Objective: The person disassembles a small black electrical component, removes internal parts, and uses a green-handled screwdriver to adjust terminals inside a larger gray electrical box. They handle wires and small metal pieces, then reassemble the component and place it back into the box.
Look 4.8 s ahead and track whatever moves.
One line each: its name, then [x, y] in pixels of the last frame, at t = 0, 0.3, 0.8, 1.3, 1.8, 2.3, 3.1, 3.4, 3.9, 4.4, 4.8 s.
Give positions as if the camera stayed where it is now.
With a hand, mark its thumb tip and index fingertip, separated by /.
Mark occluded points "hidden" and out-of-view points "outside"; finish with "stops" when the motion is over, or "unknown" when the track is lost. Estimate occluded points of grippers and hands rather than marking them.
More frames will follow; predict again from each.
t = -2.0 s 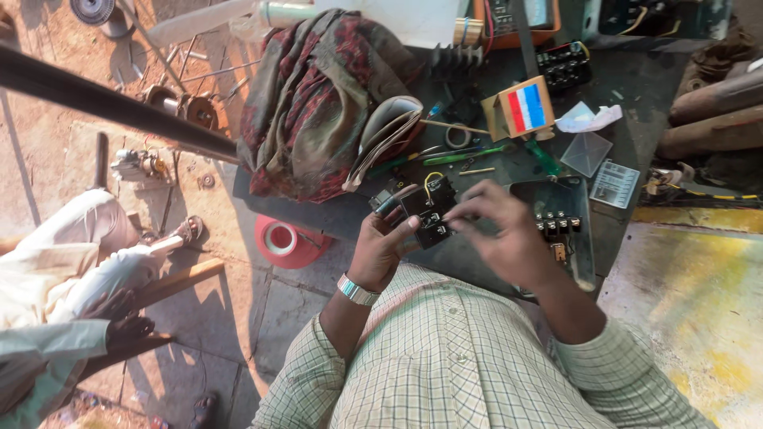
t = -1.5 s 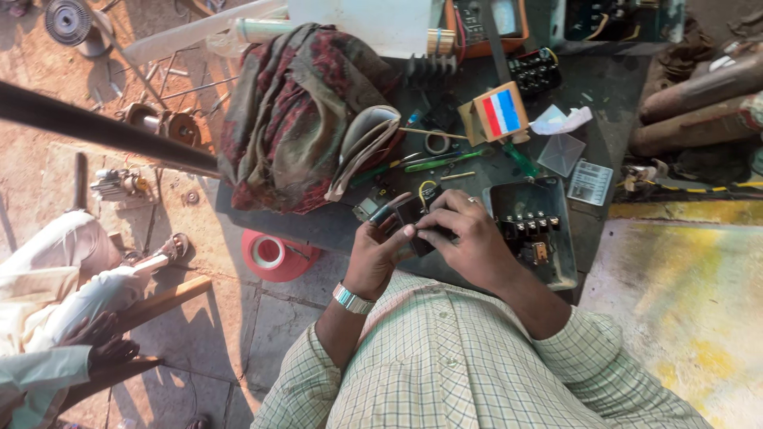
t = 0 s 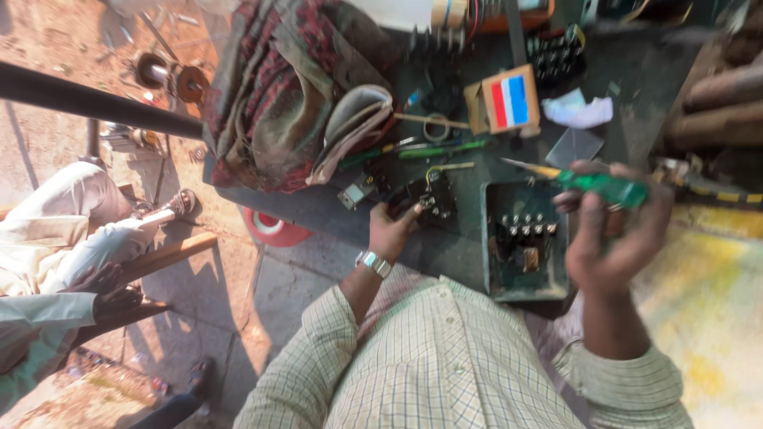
black contactor block with wires: [429, 200] [402, 183] [384, 183] [377, 182] [378, 183] [378, 183] [372, 197] [371, 205] [377, 209] [377, 214] [376, 218]
green-handled screwdriver: [578, 180] [438, 191] [392, 206] [375, 204] [375, 204] [375, 204] [359, 207] [368, 223] hidden hidden hidden
left hand: [420, 205]/[411, 196] [395, 192]/[391, 181] [381, 195]/[369, 195] [377, 195]/[363, 200] [377, 197]/[364, 203] [377, 199]/[364, 204] [373, 207]/[362, 207] [375, 215]/[365, 212] [389, 219]/[375, 183] [401, 225]/[393, 193] [400, 225]/[392, 192]
right hand: [586, 195]/[613, 174] [450, 203]/[474, 182] [393, 216]/[414, 209] [375, 218]/[390, 210] [375, 218]/[391, 206] [375, 218]/[389, 206] [369, 222]/[377, 200] [382, 238]/[380, 222] [379, 244]/[382, 228] [387, 259]/[388, 243] [389, 261]/[386, 242]

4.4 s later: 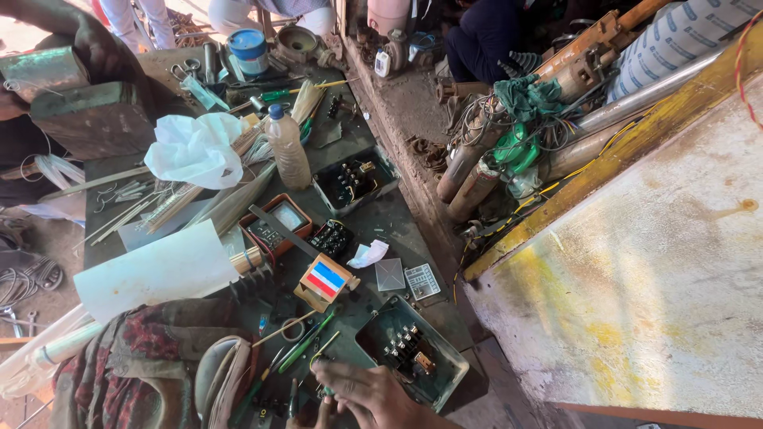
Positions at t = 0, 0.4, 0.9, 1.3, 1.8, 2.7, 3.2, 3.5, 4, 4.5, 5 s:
black contactor block with wires: [312, 393] [314, 397] [306, 401] [301, 393] [301, 401] [324, 413] [317, 402] [317, 395] stops
green-handled screwdriver: hidden hidden hidden hidden hidden [324, 403] [335, 385] [321, 381] [313, 379] stops
left hand: [337, 384]/[313, 366] [336, 384]/[312, 365] [328, 391]/[302, 371] [317, 392]/[291, 377] [311, 400]/[302, 395] [321, 421]/[308, 415] [329, 404]/[301, 393] [324, 395]/[301, 372] [324, 395]/[318, 382] stops
right hand: [336, 402]/[323, 379] [338, 400]/[322, 381] [326, 415]/[304, 401] [313, 402]/[302, 386] [315, 417]/[284, 408] [331, 398]/[328, 375] [347, 381]/[344, 358] [334, 377]/[325, 353] [326, 374]/[313, 353] stops

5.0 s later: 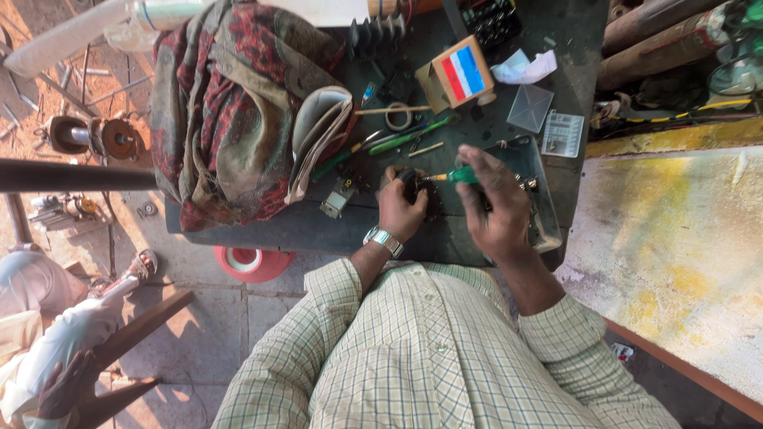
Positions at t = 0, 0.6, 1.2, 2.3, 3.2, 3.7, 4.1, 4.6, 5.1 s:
black contactor block with wires: [416, 188] [421, 178] [418, 188] [420, 199] [417, 190] [417, 207] stops
green-handled screwdriver: [454, 176] hidden hidden [444, 191] [443, 176] [500, 176] [485, 207] [472, 219] [473, 225]
left hand: [426, 190]/[424, 175] [432, 181]/[428, 161] [431, 193]/[417, 178] [427, 192]/[419, 178] [426, 187]/[421, 172] [402, 244]/[430, 180] [423, 227]/[422, 200] [426, 223]/[426, 202] [427, 224]/[426, 207]
right hand: [463, 179]/[468, 149] [461, 169]/[468, 142] [451, 196]/[456, 165] [465, 191]/[453, 163] [462, 169]/[452, 145] [515, 175]/[545, 141] [490, 209]/[519, 181] [476, 218]/[500, 195] [472, 223]/[500, 203]

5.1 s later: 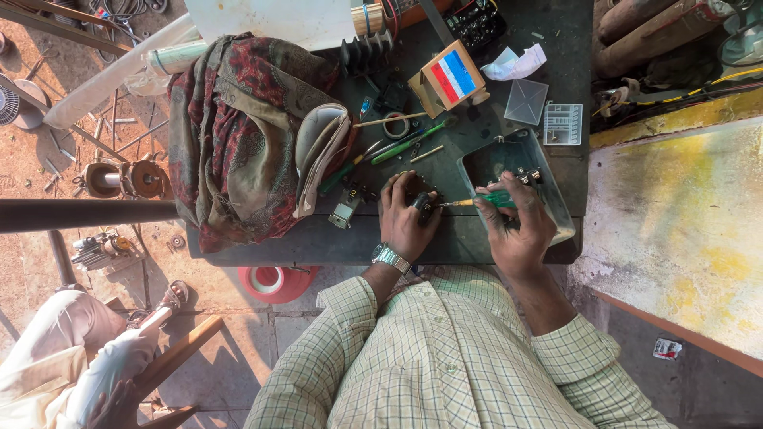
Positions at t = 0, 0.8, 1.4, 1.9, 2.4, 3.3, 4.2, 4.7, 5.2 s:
right hand: [478, 200]/[503, 174] [469, 210]/[489, 185] [476, 207]/[498, 183] [490, 196]/[491, 170] [491, 205]/[489, 181] [497, 201]/[498, 176] [496, 194]/[500, 173] [495, 209]/[482, 186] [505, 196]/[507, 175]

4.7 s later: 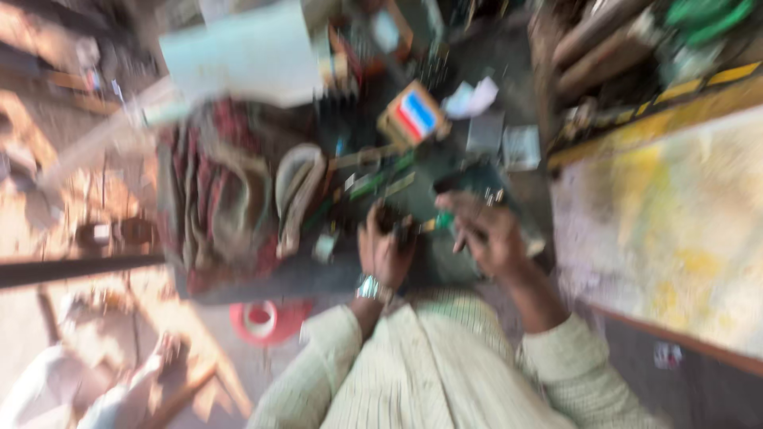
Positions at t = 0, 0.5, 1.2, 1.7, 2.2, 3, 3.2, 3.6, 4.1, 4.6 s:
black contactor block with wires: [395, 226] [397, 222] [388, 258] [392, 270] [403, 263] [411, 286] [410, 305] [406, 321] [397, 303] [429, 231]
green-handled screwdriver: [439, 222] [447, 223] [452, 195] [385, 203] stops
left hand: [411, 242]/[409, 220] [411, 241]/[409, 220] [366, 279]/[383, 215] [348, 290]/[396, 225] [367, 275]/[408, 217] [401, 340]/[396, 235] [379, 334]/[410, 242] [357, 331]/[427, 280] [365, 332]/[407, 260] [446, 267]/[418, 198]
right hand: [456, 224]/[440, 205] [462, 212]/[460, 193] [462, 223]/[475, 212] [412, 234]/[414, 226] [428, 265]/[428, 243] [464, 264]/[461, 264] [458, 275]/[456, 265] [453, 313]/[460, 285] [502, 272]/[500, 260] [529, 213]/[529, 196]

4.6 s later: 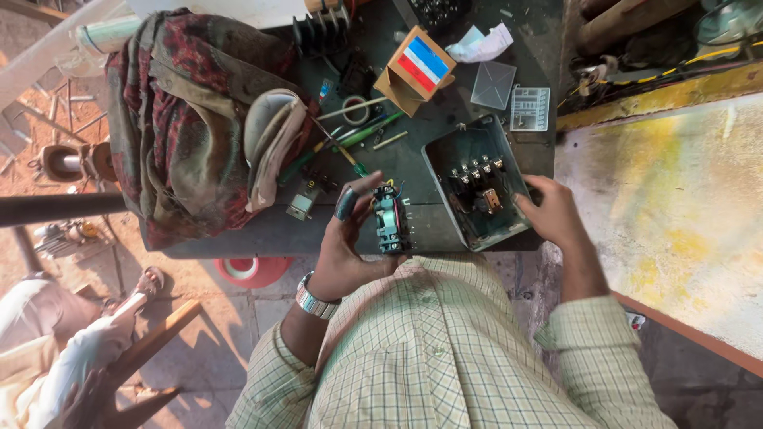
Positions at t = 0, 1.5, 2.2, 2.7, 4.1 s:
black contactor block with wires: [390, 218] [480, 184] [474, 186] [474, 188] [476, 174]
gray electrical box: [478, 182] [539, 192] [531, 195] [534, 194] [543, 199]
left hand: [406, 261]/[380, 178] [504, 212]/[514, 152] [491, 214]/[503, 164] [496, 220]/[504, 168] [485, 207]/[487, 194]
right hand: [515, 194]/[519, 174] [573, 143]/[574, 138] [565, 159]/[565, 152] [570, 156]/[571, 148] [574, 164]/[574, 157]

